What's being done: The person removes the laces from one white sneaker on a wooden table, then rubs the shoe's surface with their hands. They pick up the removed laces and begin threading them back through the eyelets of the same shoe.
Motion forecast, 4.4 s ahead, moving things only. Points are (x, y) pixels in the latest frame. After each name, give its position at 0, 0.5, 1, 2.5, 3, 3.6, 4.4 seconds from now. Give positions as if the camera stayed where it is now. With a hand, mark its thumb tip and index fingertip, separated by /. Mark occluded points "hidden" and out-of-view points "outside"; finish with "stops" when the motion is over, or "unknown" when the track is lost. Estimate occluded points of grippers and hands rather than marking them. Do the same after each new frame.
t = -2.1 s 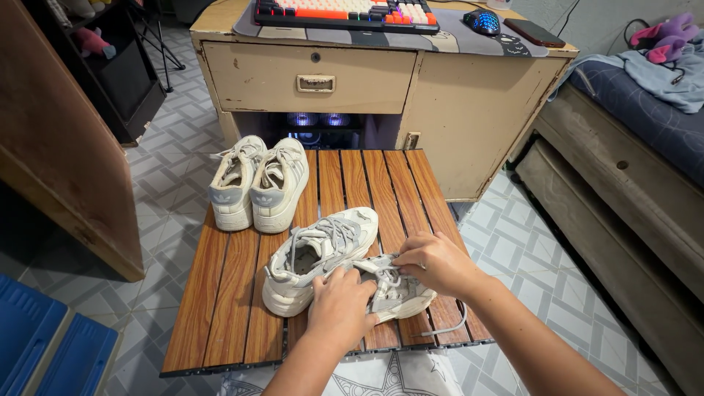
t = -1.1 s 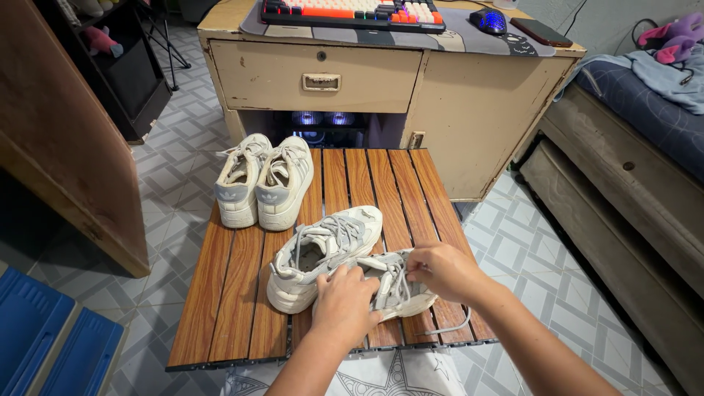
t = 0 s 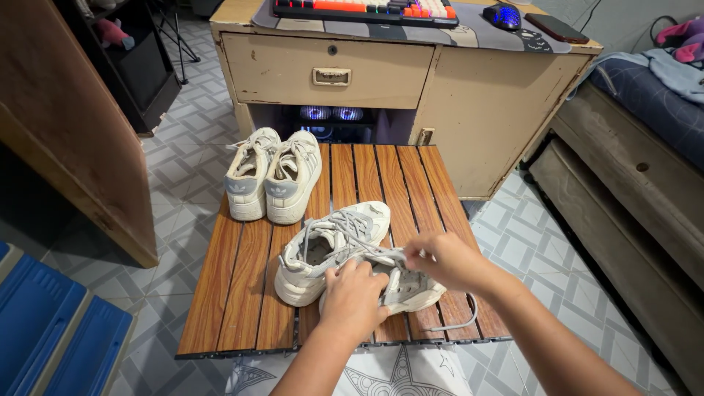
grey shoelace: (401, 261) (405, 259) (395, 260) (427, 249) (419, 252) (435, 249) (424, 261)
left hand: (386, 313)/(384, 291) (389, 312)/(382, 291) (389, 313)/(382, 293) (411, 266)/(408, 255) (419, 253)/(410, 252) (415, 247)/(409, 250) (403, 255)/(400, 246)
right hand: (412, 264)/(409, 259) (420, 267)/(419, 261) (422, 272)/(421, 268) (433, 246)/(437, 246) (429, 252)/(437, 243) (465, 240)/(462, 244) (442, 265)/(445, 260)

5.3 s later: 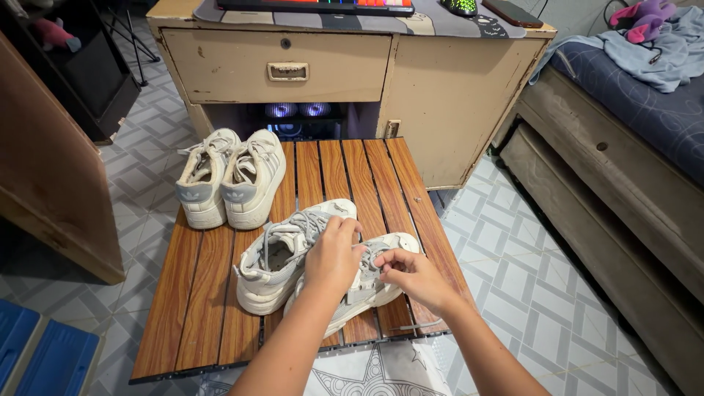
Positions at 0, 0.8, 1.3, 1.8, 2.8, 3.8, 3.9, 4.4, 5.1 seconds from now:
grey shoelace: (372, 257) (375, 259) (385, 262) (378, 264) (381, 263) (384, 264) (372, 265) (356, 273) (346, 296)
left hand: (364, 249)/(357, 234) (377, 256)/(368, 255) (383, 272)/(378, 273) (380, 255)/(369, 258) (383, 279)/(378, 277) (367, 248)/(378, 256) (357, 250)/(368, 269) (321, 271)/(334, 287) (259, 340)/(277, 344)
right hand: (385, 272)/(379, 269) (391, 279)/(378, 266) (389, 270)/(379, 243) (394, 279)/(389, 249) (393, 316)/(385, 245) stops

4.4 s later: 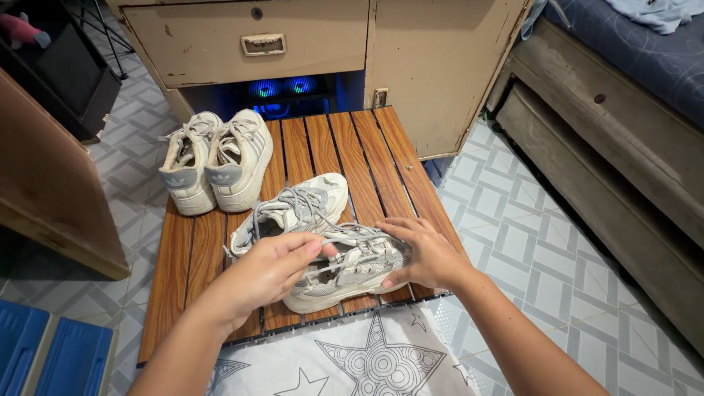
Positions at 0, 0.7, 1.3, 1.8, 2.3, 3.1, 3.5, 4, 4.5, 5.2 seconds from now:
grey shoelace: (347, 247) (336, 271) (379, 259) (374, 251) (358, 245) (364, 240) (380, 258) (382, 253) (347, 234) (333, 233)
left hand: (311, 248)/(326, 263) (250, 318)/(269, 321) (366, 266)/(344, 219) (358, 271)/(346, 243) (357, 273)/(347, 253) (325, 218)/(324, 220) (373, 244)/(386, 228) (360, 248)/(361, 244) (296, 209)/(300, 194) (274, 214)/(272, 213)
right hand: (390, 293)/(376, 223) (389, 291)/(374, 220) (368, 252)/(375, 248) (369, 237)/(370, 240) (355, 238)/(367, 236) (389, 256)/(388, 230) (387, 258)/(389, 233) (387, 256)/(384, 232) (388, 257)/(385, 231) (394, 253)/(386, 234)

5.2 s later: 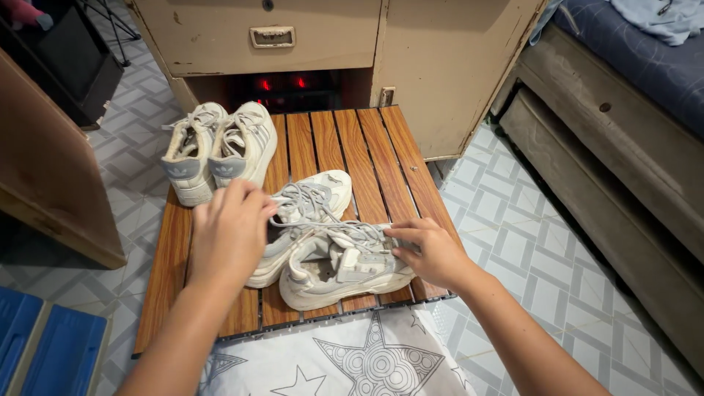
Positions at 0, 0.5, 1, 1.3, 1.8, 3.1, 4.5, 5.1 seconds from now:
grey shoelace: (336, 229) (368, 230) (345, 227) (328, 224) (369, 227) (384, 221) (368, 225) (347, 246)
left hand: (276, 207)/(274, 206) (366, 247)/(367, 243) (309, 220)/(316, 211) (236, 187)/(232, 160) (362, 251)/(363, 247) (386, 246)/(375, 245) (370, 253)/(362, 253) (322, 247)/(314, 272)
right hand: (395, 253)/(387, 233) (387, 255)/(386, 247) (385, 257)/(385, 246) (385, 253)/(386, 242) (389, 247)/(386, 225) stops

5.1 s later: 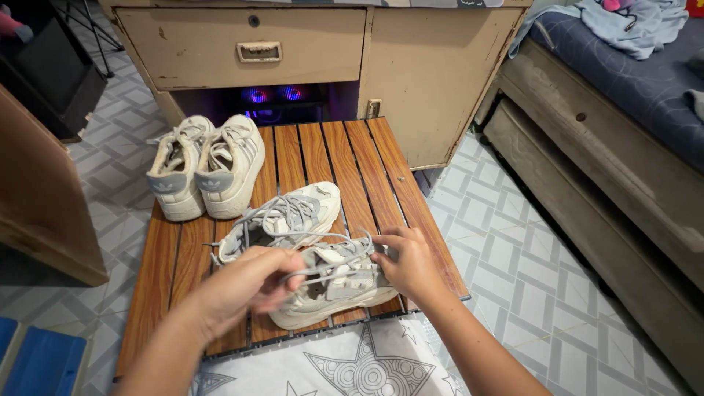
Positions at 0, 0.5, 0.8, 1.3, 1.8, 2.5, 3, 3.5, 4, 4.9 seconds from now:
grey shoelace: (336, 261) (317, 259) (306, 254) (303, 267) (304, 264) (343, 251) (350, 252) (332, 251) (330, 258) (354, 266)
left hand: (311, 263)/(304, 289) (269, 259)/(277, 264) (237, 231)/(241, 254) (255, 264)/(239, 269) (236, 267)/(222, 281) (329, 254)/(334, 251) (335, 260)/(341, 253) (314, 225)/(321, 223) (319, 254)/(317, 234) (343, 274)/(339, 269)
right hand: (375, 258)/(376, 241) (373, 258)/(375, 240) (373, 258)/(373, 240) (359, 263)/(362, 257) (360, 259)/(363, 254) (362, 260)/(363, 254) (361, 260)/(361, 255) (363, 261)/(363, 256) (358, 282)/(359, 267) (372, 286)/(383, 285)

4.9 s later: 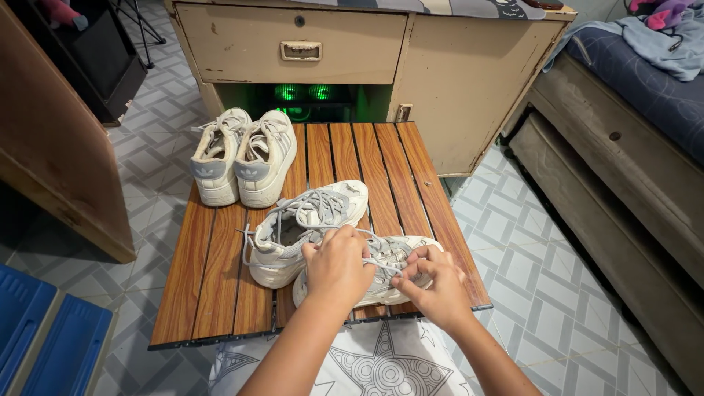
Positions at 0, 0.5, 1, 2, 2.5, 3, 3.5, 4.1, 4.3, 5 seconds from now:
grey shoelace: (382, 261) (387, 273) (398, 274) (374, 251) (382, 259) (378, 251) (353, 271) (364, 243) (348, 238) (347, 249)
left hand: (368, 268)/(364, 263) (361, 268)/(359, 264) (370, 265)/(366, 258) (355, 250)/(362, 248) (344, 238)/(363, 231) (349, 238)/(352, 235) (350, 242)/(354, 237) (355, 227)/(362, 232) (279, 183)/(292, 187) (321, 223)/(325, 214)
right hand: (394, 283)/(405, 283) (418, 292)/(427, 294) (452, 299)/(451, 282) (387, 268)/(385, 260) (398, 276)/(400, 274) (386, 256)/(391, 254) (365, 280)/(366, 280) (395, 232)/(383, 216) (395, 239)/(382, 226) (377, 250)/(377, 241)

